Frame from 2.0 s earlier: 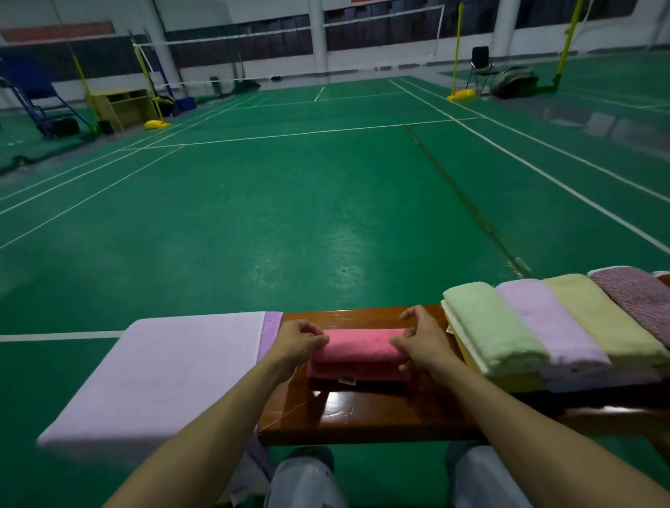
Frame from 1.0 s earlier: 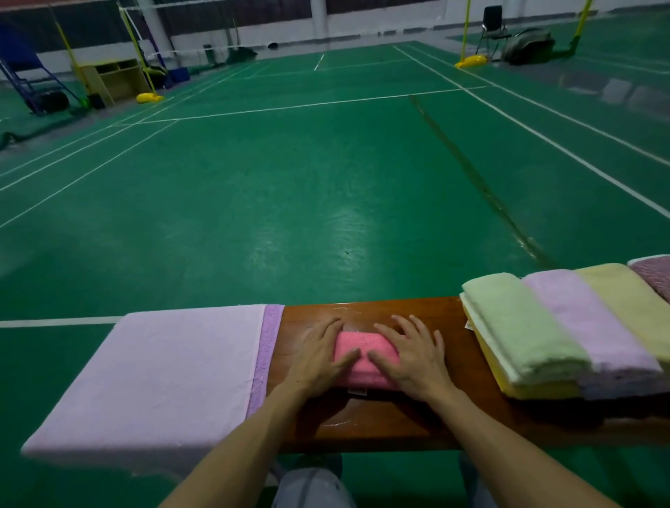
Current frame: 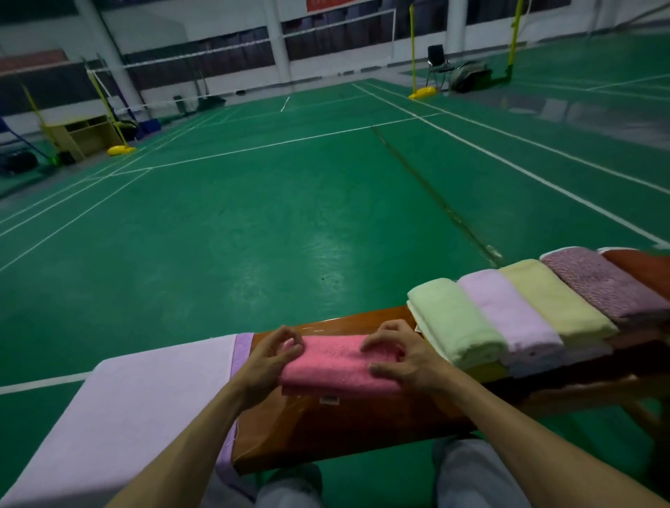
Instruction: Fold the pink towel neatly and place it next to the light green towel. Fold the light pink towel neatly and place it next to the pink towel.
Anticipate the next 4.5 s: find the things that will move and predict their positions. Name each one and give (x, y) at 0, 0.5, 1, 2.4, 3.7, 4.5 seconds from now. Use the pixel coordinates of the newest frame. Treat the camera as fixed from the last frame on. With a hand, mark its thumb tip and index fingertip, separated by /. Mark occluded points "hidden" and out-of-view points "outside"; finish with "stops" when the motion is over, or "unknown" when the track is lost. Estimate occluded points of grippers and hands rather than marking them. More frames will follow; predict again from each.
pink towel: (340, 364) (643, 270) outside outside (646, 266) (646, 266)
left hand: (310, 342)/(304, 346) (432, 293)/(444, 274) (593, 227)/(623, 217) (648, 273)/(645, 246) (324, 351)/(322, 335) (218, 376)/(224, 368)
right hand: (365, 372)/(359, 351) (497, 312)/(503, 288) (663, 267)/outside (661, 281)/outside (349, 342)/(366, 321) (220, 396)/(235, 382)

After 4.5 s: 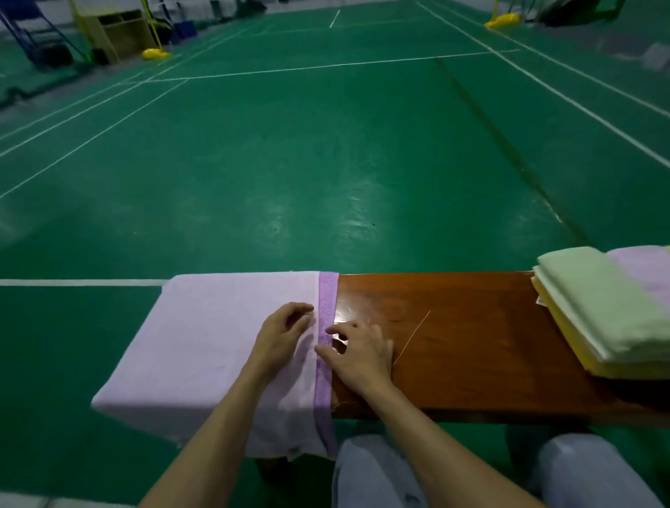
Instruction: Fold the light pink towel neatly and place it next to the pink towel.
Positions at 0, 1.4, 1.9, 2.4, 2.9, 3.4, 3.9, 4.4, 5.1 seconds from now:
light pink towel: (218, 351) (215, 359) (265, 377) (423, 363) (442, 367) (444, 380) (419, 376) (391, 373) (380, 365)
left hand: (307, 316)/(313, 308) (286, 302)/(296, 300) (302, 297)/(308, 292) (422, 299)/(424, 289) (497, 328)/(513, 317) (487, 350)/(481, 348) (419, 329)/(402, 343) (372, 328)/(368, 345) (335, 338)/(333, 354)
right hand: (315, 338)/(326, 325) (299, 310)/(303, 309) (336, 286)/(339, 279) (503, 279)/(516, 272) (494, 347)/(515, 327) (482, 358)/(497, 344) (460, 350)/(480, 329) (431, 340)/(454, 321) (415, 332)/(444, 331)

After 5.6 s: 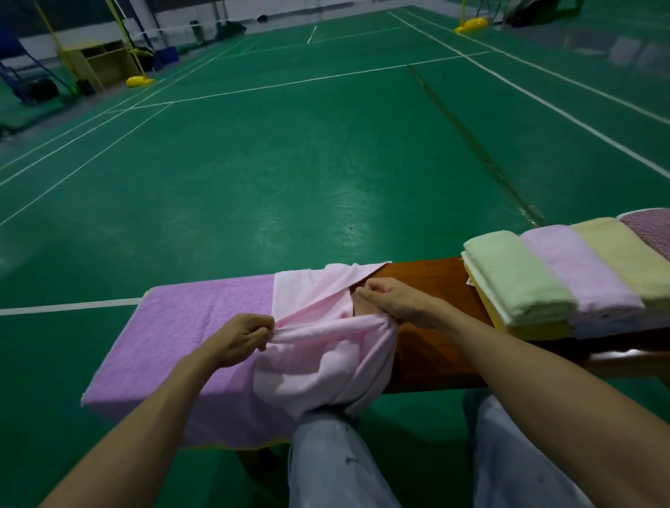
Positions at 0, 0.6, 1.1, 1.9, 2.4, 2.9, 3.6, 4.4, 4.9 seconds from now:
light pink towel: (325, 340) (354, 338) (354, 342) (362, 336) stops
left hand: (265, 329)/(264, 344) (237, 342)/(226, 352) (249, 331)/(238, 341) (248, 324)/(247, 321) (252, 324)/(256, 323) (260, 323)/(252, 322) (249, 325)/(246, 319) (245, 329)/(242, 324) (244, 330)/(241, 325)
right hand: (353, 290)/(367, 303) (357, 281)/(358, 269) (378, 290)/(383, 289) (414, 321)/(406, 292) (413, 303)/(421, 294) (428, 313)/(431, 302) (429, 304)/(430, 298) (430, 304)/(427, 298) (423, 310)/(424, 297)

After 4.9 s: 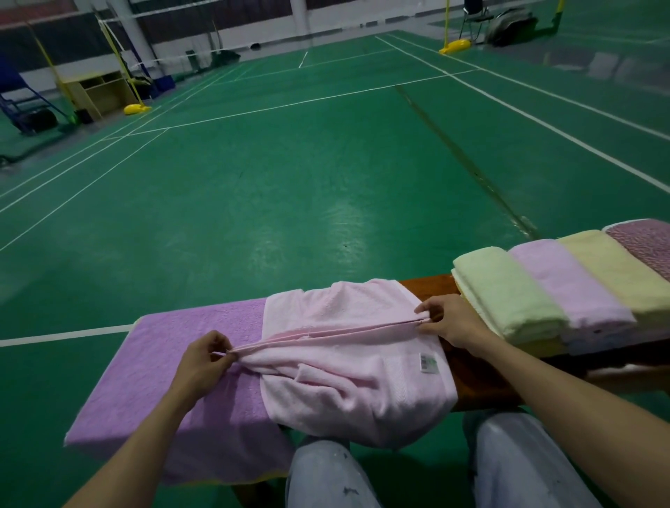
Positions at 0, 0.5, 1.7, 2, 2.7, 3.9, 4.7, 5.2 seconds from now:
light pink towel: (354, 358) (355, 359) (364, 250) (354, 264) (352, 287) (367, 352) (372, 350) (376, 349)
left hand: (234, 357)/(231, 352) (230, 345)/(232, 338) (292, 237)/(291, 234) (280, 265)/(282, 262) (246, 313)/(253, 306) (257, 307)/(259, 316) (291, 298)/(291, 289) (409, 293)/(426, 281)
right hand: (415, 329)/(416, 315) (419, 307)/(423, 310) (424, 210)/(423, 208) (423, 235)/(426, 232) (444, 260)/(452, 258) (458, 281)/(474, 294) (446, 290)/(448, 276) (431, 313)/(445, 291)

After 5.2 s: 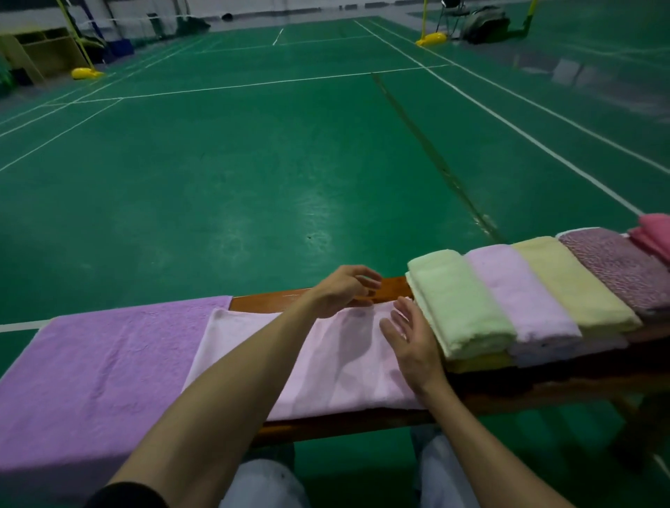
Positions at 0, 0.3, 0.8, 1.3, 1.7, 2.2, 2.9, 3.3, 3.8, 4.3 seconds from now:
light pink towel: (319, 361) (334, 360) (336, 363) (316, 356) (289, 363) (257, 358) (226, 370) (265, 368) (310, 362) (312, 355)
left hand: (359, 299)/(378, 285) (383, 301)/(398, 284) (391, 323)/(404, 311) (362, 300)/(368, 295) (299, 307)/(314, 303) (247, 315)/(245, 304) (244, 307)/(250, 294) (258, 340)/(269, 314) (307, 362)/(301, 302) (295, 371)/(290, 299)
right hand: (379, 322)/(396, 298) (374, 317)/(396, 297) (386, 323)/(401, 298) (397, 330)/(424, 312) (389, 331)/(403, 321) (216, 377)/(231, 357) (214, 354)/(211, 338) (261, 380)/(284, 318) (305, 339)/(312, 285) (311, 378)/(331, 297)

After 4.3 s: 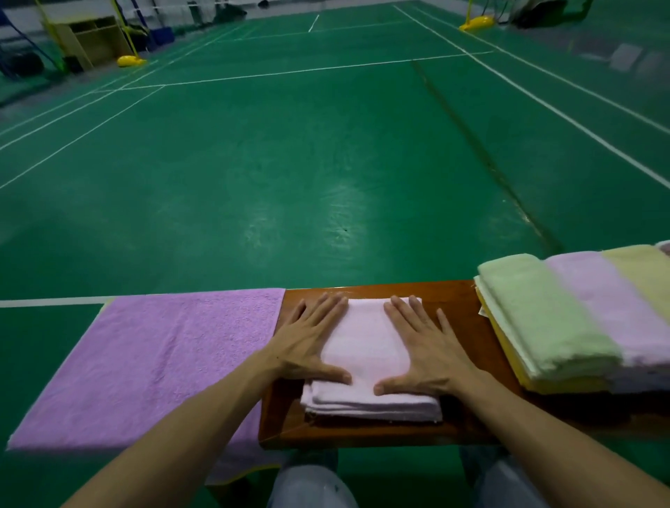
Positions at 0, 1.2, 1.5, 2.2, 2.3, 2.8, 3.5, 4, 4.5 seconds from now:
light pink towel: (370, 358) (371, 356) (370, 357) (369, 389) (369, 389) (369, 394) (365, 399) (419, 389) (662, 324)
left hand: (352, 374)/(346, 297) (336, 294)/(331, 300) (332, 287)/(318, 299) (321, 383)/(322, 371) (328, 362)/(320, 366) (356, 375)/(345, 338) (327, 399)/(311, 360) (374, 391)/(383, 354) (611, 316)/(627, 281)
right hand: (373, 385)/(390, 298) (396, 284)/(408, 286) (403, 277)/(415, 285) (410, 370)/(428, 338) (404, 359)/(427, 327) (374, 402)/(366, 344) (398, 404)/(387, 351) (459, 404)/(451, 355) outside

